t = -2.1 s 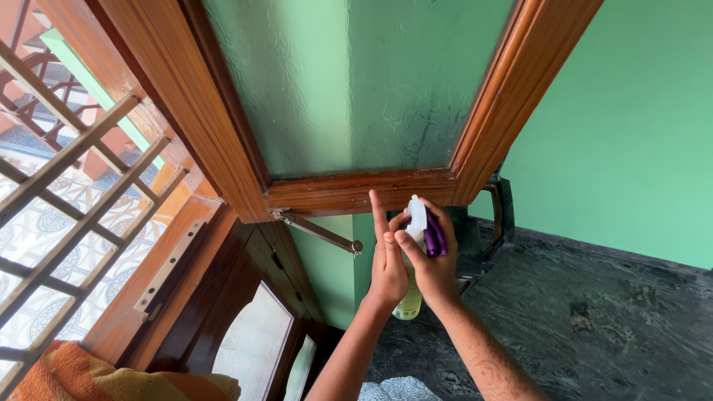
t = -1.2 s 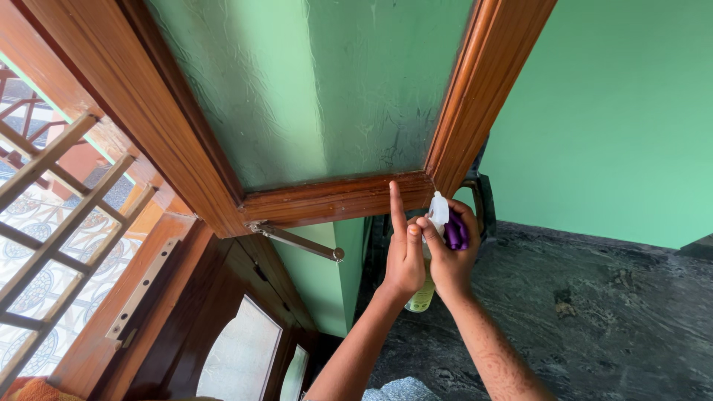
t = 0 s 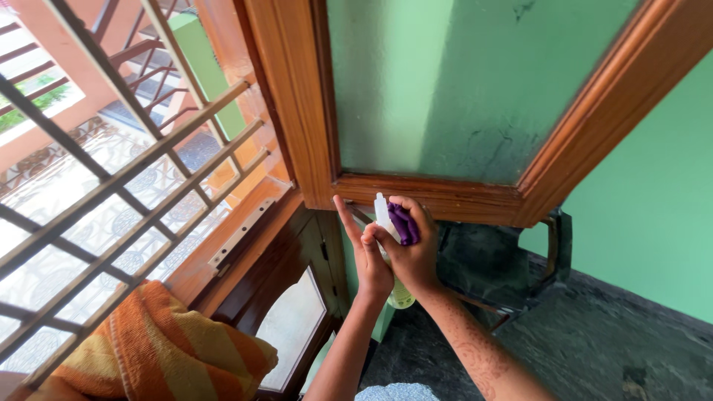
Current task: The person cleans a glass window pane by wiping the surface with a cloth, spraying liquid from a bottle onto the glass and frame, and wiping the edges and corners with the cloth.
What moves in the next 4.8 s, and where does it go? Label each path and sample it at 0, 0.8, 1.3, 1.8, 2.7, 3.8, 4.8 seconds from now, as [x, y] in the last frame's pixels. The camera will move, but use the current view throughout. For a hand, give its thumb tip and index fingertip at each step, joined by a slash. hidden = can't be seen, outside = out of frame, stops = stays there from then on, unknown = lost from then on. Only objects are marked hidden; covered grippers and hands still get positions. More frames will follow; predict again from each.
spray bottle with yellow liquid: [392, 254] [349, 252] [326, 247] [164, 270] [183, 260] [277, 161] [270, 163]
purple cloth: [403, 223] [357, 219] [380, 222] [423, 199] [426, 204] [435, 206] [439, 206]
left hand: [369, 233]/[335, 201] [322, 236]/[291, 203] [358, 242]/[266, 202] [219, 238]/[74, 269] [238, 253]/[141, 280] [295, 193]/[250, 166] [320, 216]/[309, 186]
right hand: [370, 227]/[392, 203] [322, 227]/[346, 202] [361, 228]/[365, 186] [408, 195]/[419, 167] [411, 201]/[422, 173] [418, 205]/[430, 176] [426, 202]/[433, 177]

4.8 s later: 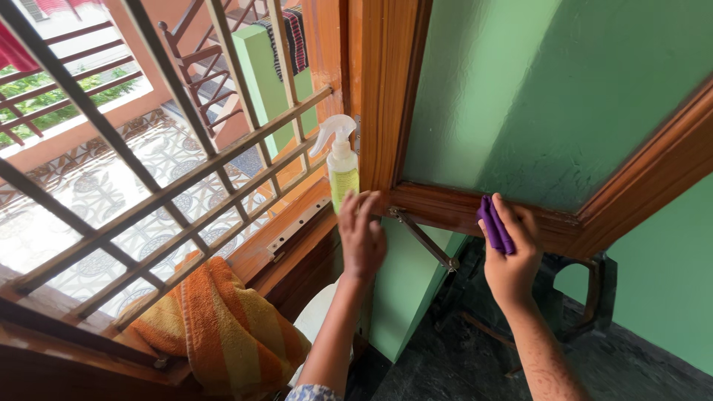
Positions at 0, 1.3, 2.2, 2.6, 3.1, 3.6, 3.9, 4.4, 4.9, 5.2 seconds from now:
purple cloth: [495, 225] [518, 223] [537, 225] [436, 208] [510, 232] [546, 249] [447, 229] [568, 226] [670, 159] [592, 214]
left hand: [372, 222]/[368, 192] [431, 217]/[417, 178] [428, 217]/[413, 183] [423, 221]/[412, 184] [431, 221]/[419, 184] [429, 219]/[417, 183] [429, 218]/[416, 182] [426, 221]/[414, 183] [436, 223]/[433, 184] [501, 234]/[531, 198]
right hand: [481, 220]/[493, 197] [505, 230]/[512, 202] [528, 231]/[530, 201] [433, 219]/[433, 187] [494, 236]/[519, 220] [528, 248]/[556, 237] [450, 234]/[468, 220] [557, 232]/[583, 214] [654, 168]/[679, 141] [567, 224]/[583, 198]

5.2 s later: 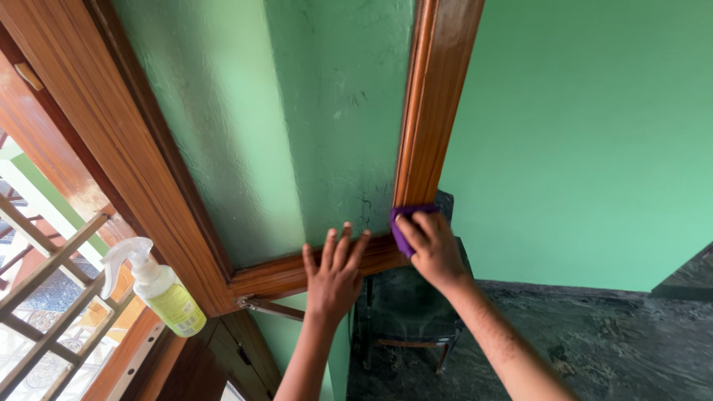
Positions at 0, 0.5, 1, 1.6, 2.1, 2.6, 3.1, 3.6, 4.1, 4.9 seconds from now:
purple cloth: [409, 226] [421, 153] [373, 177] [349, 151] [317, 263] [280, 291] [295, 289] [299, 298] [306, 296] [253, 344]
metal window stay arm: [281, 311] [281, 311] [281, 311] [281, 311] [281, 311] [273, 329] [286, 330] [276, 333] [270, 342] [252, 341]
left hand: [355, 271]/[362, 232] [365, 268]/[372, 230] [364, 273]/[370, 234] [357, 288]/[368, 250] [293, 319]/[232, 315] [300, 326]/[261, 316] [306, 332]/[277, 316] [296, 338]/[268, 322] [294, 365]/[258, 347] [272, 380]/[243, 354]
right hand: [399, 239]/[395, 218] [418, 157]/[419, 125] [373, 173]/[366, 151] [361, 161]/[348, 133] [323, 273]/[293, 259] [286, 306]/[263, 296] [291, 304]/[269, 285] [298, 309]/[280, 298] [318, 307]/[287, 290] [273, 359]/[235, 338]

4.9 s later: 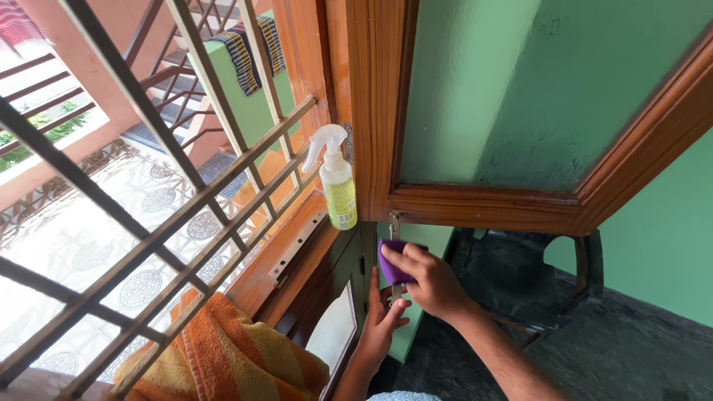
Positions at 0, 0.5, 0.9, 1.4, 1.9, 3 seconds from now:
purple cloth: [396, 261] [395, 245] [402, 258] [409, 296] [406, 259] [379, 237]
metal window stay arm: [396, 258] [394, 270] [396, 270] [396, 263] [398, 275] [388, 262]
left hand: [401, 298]/[373, 270] [403, 302]/[363, 268] [407, 307]/[359, 269] [408, 310]/[358, 266] [409, 309]/[360, 269] [401, 294]/[361, 254]
right hand: [408, 281]/[384, 250] [411, 260]/[381, 239] [415, 268]/[387, 250] [413, 306]/[392, 293] [416, 275]/[400, 248] [383, 255]/[370, 230]

